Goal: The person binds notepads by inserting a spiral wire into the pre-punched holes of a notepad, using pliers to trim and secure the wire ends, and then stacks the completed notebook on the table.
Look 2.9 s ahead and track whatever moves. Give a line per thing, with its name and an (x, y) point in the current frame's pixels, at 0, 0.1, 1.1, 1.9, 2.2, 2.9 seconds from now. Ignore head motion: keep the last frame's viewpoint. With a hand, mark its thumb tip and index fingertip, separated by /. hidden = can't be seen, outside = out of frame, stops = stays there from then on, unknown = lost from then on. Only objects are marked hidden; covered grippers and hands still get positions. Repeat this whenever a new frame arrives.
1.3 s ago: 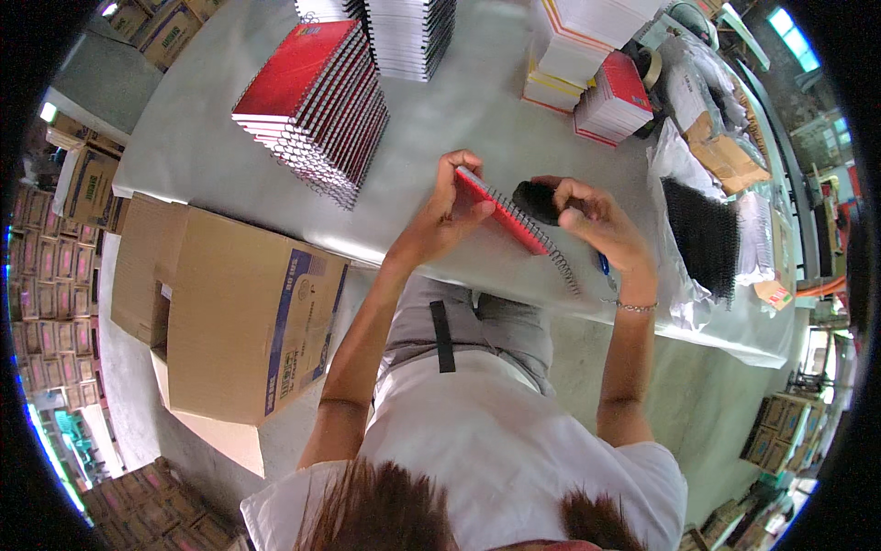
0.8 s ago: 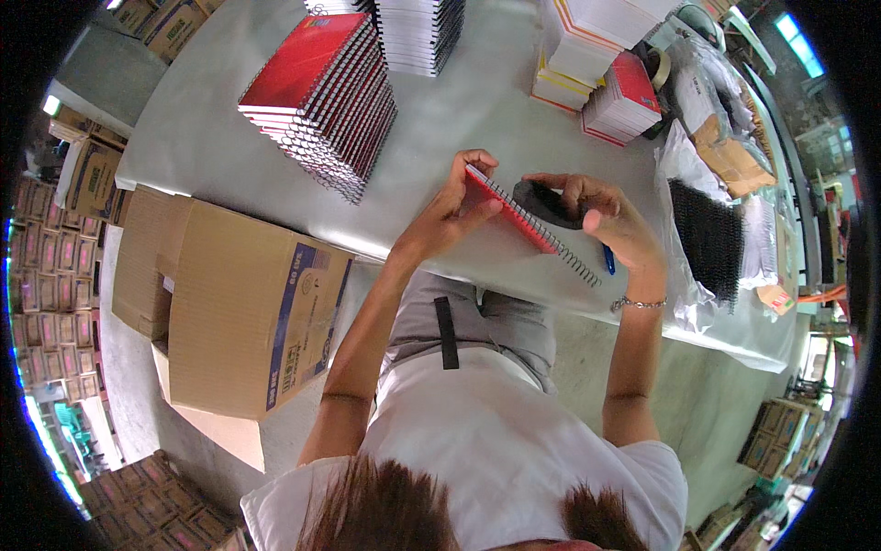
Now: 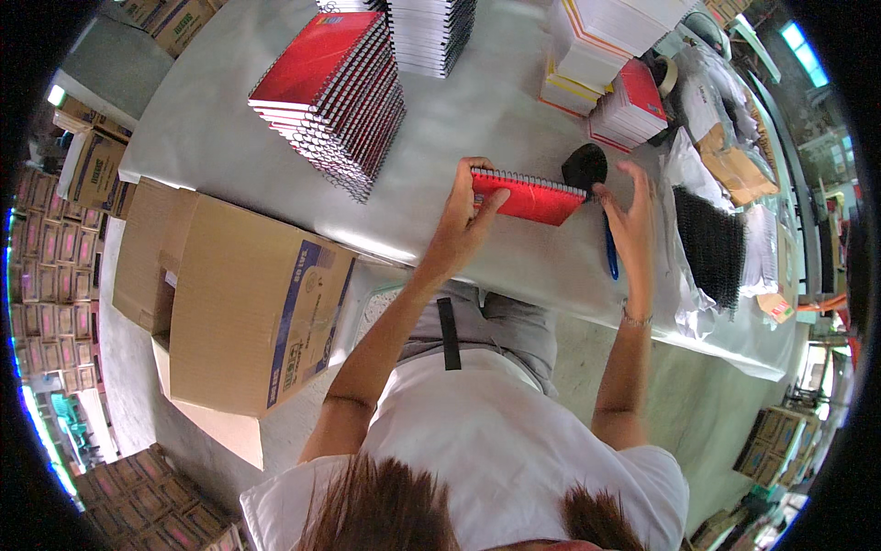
red spiral notepad: (527, 197) (525, 195) (525, 199) (426, 78) (301, 41) (319, 55)
blue-handled pliers: (610, 240) (613, 230) (486, 246) (607, 224) (611, 230) (615, 236)
left hand: (505, 192)/(490, 169) (502, 188)/(488, 172) (475, 201)/(494, 182) (366, 95)/(359, 79) (240, 40)/(236, 45) (258, 71)/(255, 82)
right hand: (594, 194)/(619, 171) (604, 223)/(629, 199) (479, 259)/(501, 212) (598, 235)/(612, 211) (606, 235)/(619, 214) (632, 193)/(639, 197)

